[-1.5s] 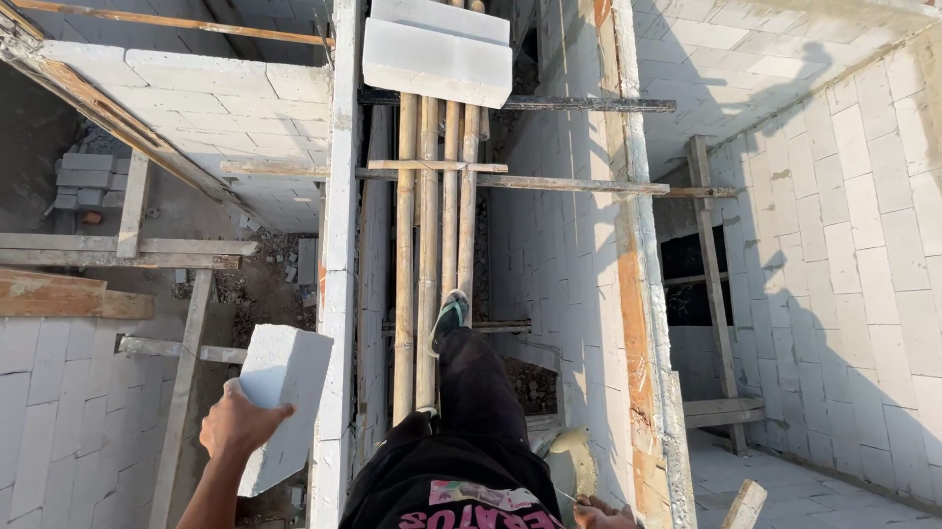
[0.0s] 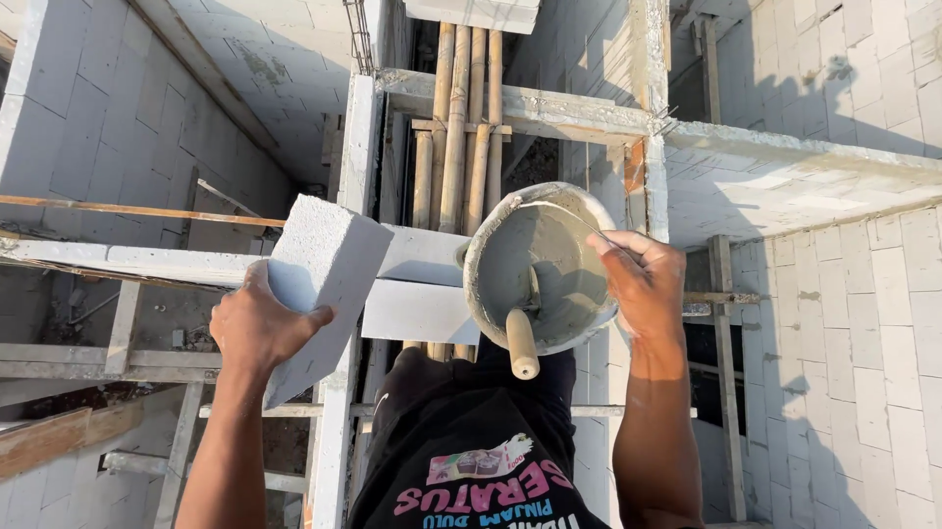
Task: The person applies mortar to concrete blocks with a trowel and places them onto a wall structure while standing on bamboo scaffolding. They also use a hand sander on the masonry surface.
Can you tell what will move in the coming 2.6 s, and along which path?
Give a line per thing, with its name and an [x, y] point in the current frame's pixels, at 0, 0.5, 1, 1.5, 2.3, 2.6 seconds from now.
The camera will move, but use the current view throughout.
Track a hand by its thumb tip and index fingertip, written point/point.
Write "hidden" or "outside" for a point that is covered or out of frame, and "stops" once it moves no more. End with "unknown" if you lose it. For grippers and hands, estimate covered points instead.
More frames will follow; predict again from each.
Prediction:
white concrete block: [324, 288] [396, 40] outside outside outside outside
grey mortar bucket: [540, 269] [562, 79] outside outside outside outside
wooden-handled trowel: [524, 326] [547, 116] outside outside outside outside
left hand: [329, 319]/[262, 275] [400, 56]/[353, 22] outside outside outside outside
right hand: [597, 246]/[591, 239] [578, 74]/[572, 73] outside outside outside outside

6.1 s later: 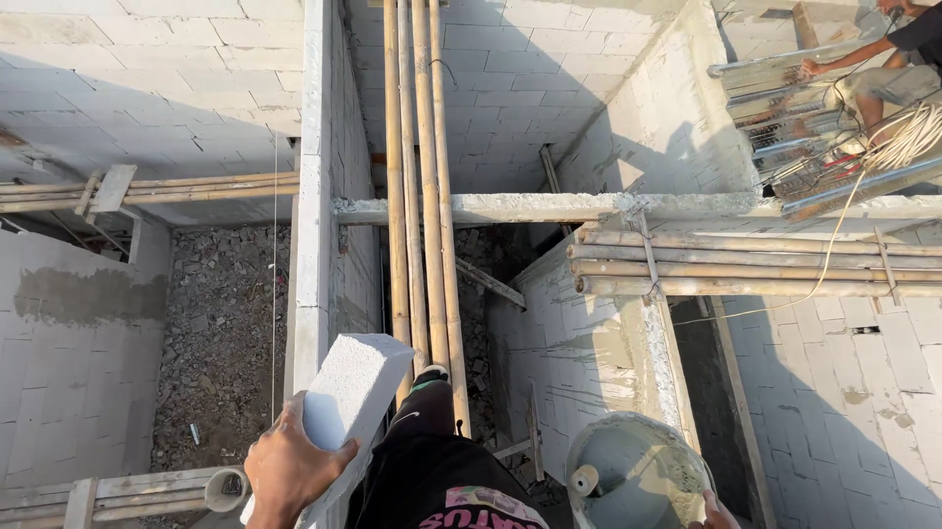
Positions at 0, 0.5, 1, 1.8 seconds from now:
white concrete block: [350, 404] [348, 221] [335, 65] outside
grey mortar bucket: hidden hidden [569, 195] [541, 7]
wooden-handled trowel: hidden hidden [535, 201] [515, 18]
left hand: [350, 450]/[285, 404] [353, 249]/[300, 217] [343, 86]/[288, 63] outside

